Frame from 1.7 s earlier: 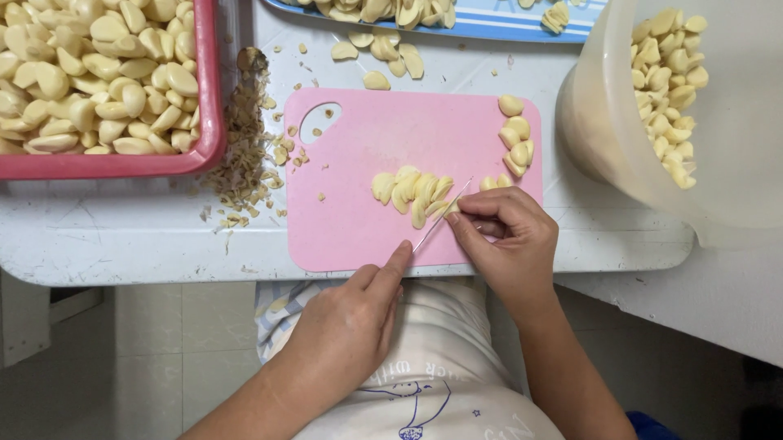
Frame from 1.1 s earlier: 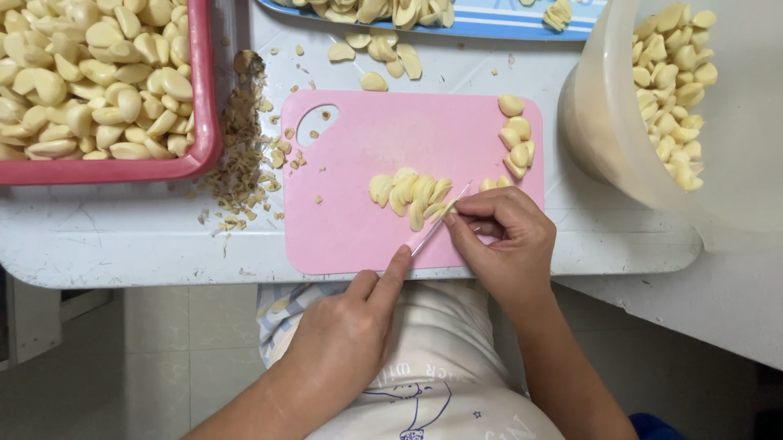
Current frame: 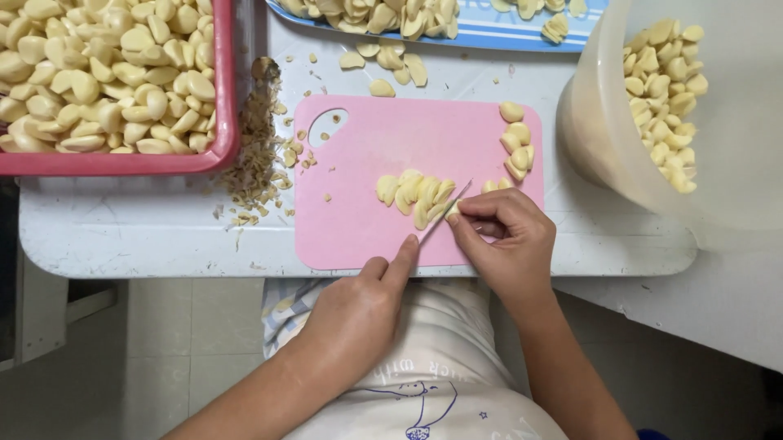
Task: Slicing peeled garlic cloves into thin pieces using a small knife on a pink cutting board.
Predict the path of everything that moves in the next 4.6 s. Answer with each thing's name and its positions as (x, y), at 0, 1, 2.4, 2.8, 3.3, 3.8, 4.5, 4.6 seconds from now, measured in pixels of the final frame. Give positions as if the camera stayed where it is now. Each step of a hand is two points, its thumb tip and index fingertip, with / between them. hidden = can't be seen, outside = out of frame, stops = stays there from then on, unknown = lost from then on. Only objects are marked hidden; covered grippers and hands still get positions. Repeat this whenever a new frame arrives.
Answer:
small knife: (440, 216) (441, 223) (449, 212) (447, 221) (438, 228) (441, 215) (434, 234) (434, 234)

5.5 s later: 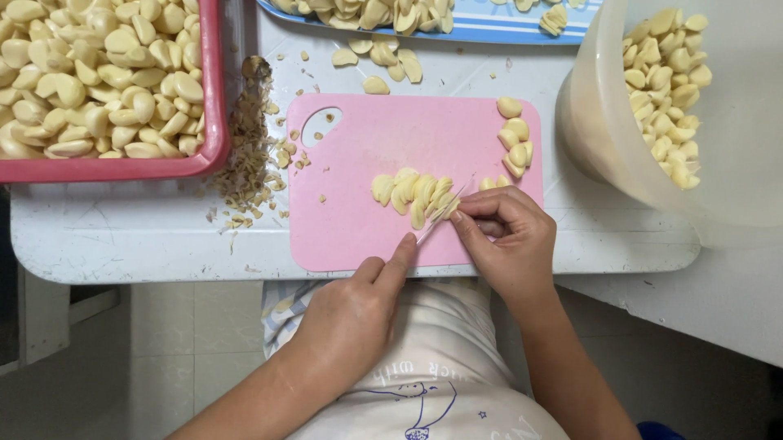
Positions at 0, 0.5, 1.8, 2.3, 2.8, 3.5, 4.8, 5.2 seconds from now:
small knife: (439, 216) (432, 233) (442, 222) (433, 233) (441, 221) (438, 219) (423, 232) (426, 234)
peeled garlic clove: (509, 106) (509, 106) (509, 106) (509, 106) (509, 106) (509, 106) (475, 139) (457, 215)
left hand: (381, 300)/(407, 238) (382, 317)/(401, 254) (388, 305)/(410, 244) (378, 318)/(402, 254) (384, 304)/(409, 244) (383, 294)/(405, 239) (390, 286)/(396, 232) (394, 293)/(400, 235)
right hand: (454, 212)/(460, 214) (455, 212)/(461, 216) (459, 212)/(461, 217) (458, 211)/(462, 217) (457, 211)/(461, 215) (458, 217)/(460, 208) (481, 145)/(469, 121) (456, 228)/(461, 204)

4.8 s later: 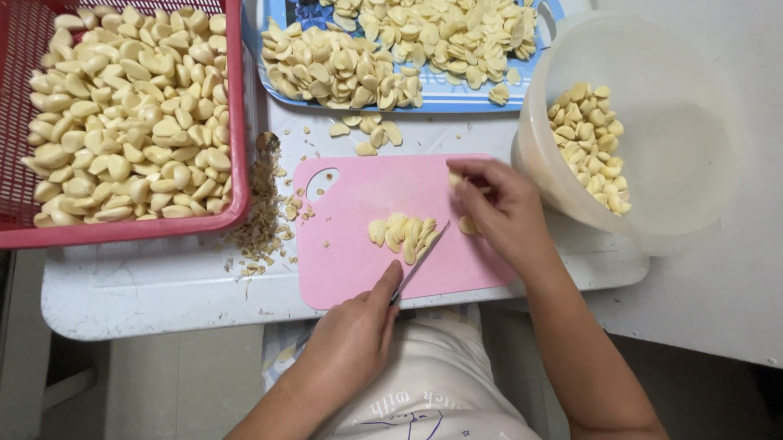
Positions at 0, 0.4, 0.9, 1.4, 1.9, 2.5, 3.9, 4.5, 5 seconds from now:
small knife: (420, 260) (423, 261) (432, 249) (435, 253) (442, 239) (439, 248) stops
peeled garlic clove: (455, 180) (448, 242) stops
left hand: (396, 310)/(396, 263) (400, 315)/(401, 264) (399, 323)/(409, 272) (400, 336)/(413, 277) (399, 323)/(421, 263) (400, 328)/(416, 273) (397, 333)/(416, 274) (399, 329)/(419, 271) (399, 327)/(419, 270)
right hand: (461, 183)/(449, 166) (447, 253)/(449, 233) (446, 248)/(454, 237) stops

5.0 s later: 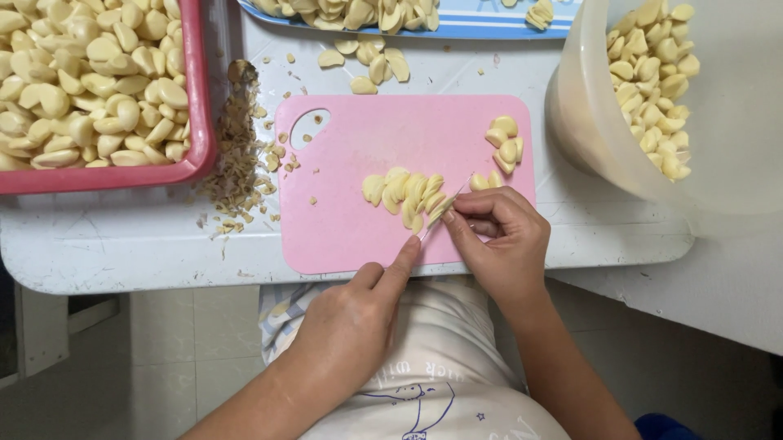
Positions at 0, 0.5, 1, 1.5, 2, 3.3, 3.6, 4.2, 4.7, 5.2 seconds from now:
left hand: (386, 302)/(412, 240) (380, 315)/(405, 251) (384, 300)/(414, 232) (386, 302)/(412, 242) (382, 316)/(408, 249) (379, 319)/(406, 252) (384, 314)/(409, 249) (384, 298)/(414, 232) (391, 300)/(417, 238) (378, 315)/(407, 252)

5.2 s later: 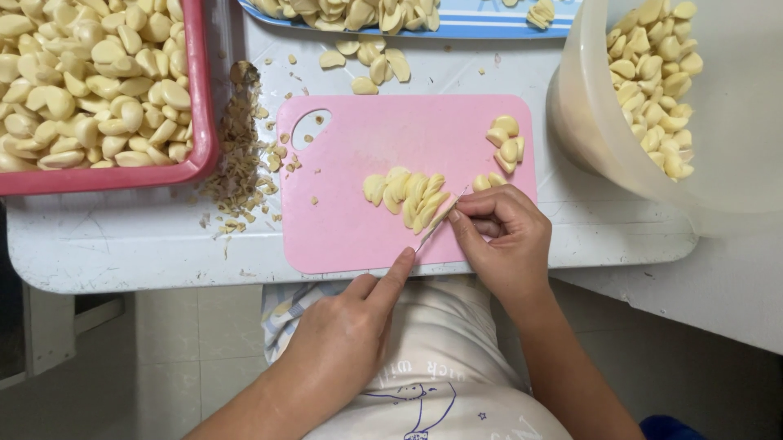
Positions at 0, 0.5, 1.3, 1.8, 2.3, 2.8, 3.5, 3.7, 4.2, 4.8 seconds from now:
small knife: (434, 227) (441, 220) (438, 206) (426, 225) (427, 220) (427, 221) (436, 219) (434, 222) (434, 223) (440, 210)
peeled garlic clove: (481, 183) (481, 183) (481, 183) (479, 185) (478, 186) (446, 210) stops
left hand: (379, 315)/(408, 252) (388, 307)/(415, 244) (388, 279)/(412, 227) (394, 271)/(397, 234) (395, 271)/(398, 239) (396, 278)/(405, 243) (394, 291)/(410, 247) (392, 297)/(410, 251) (391, 296)/(410, 249) (396, 290)/(417, 239)
right hand: (455, 212)/(459, 214) (455, 212)/(459, 214) (458, 207)/(462, 197) (388, 75)/(381, 62) (481, 204)/(470, 177) (442, 222)/(448, 199) (446, 216)/(454, 207) stops

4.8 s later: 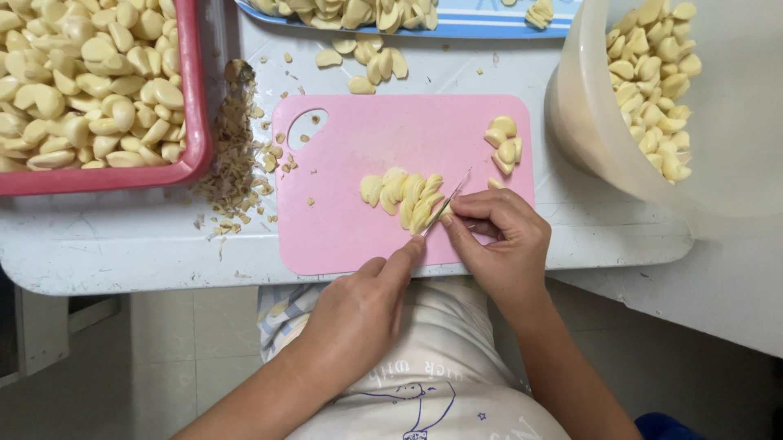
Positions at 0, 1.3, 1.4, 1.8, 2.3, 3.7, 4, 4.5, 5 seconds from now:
small knife: (440, 211) (436, 223) (438, 221) (445, 207) (430, 216) (442, 207) (438, 216) (433, 227) (439, 218)
left hand: (395, 292)/(416, 240) (389, 310)/(411, 249) (389, 307)/(413, 248) (392, 297)/(419, 238) (377, 303)/(404, 246) (389, 293)/(415, 238) (384, 301)/(411, 245) (382, 310)/(406, 253) (388, 299)/(413, 246)

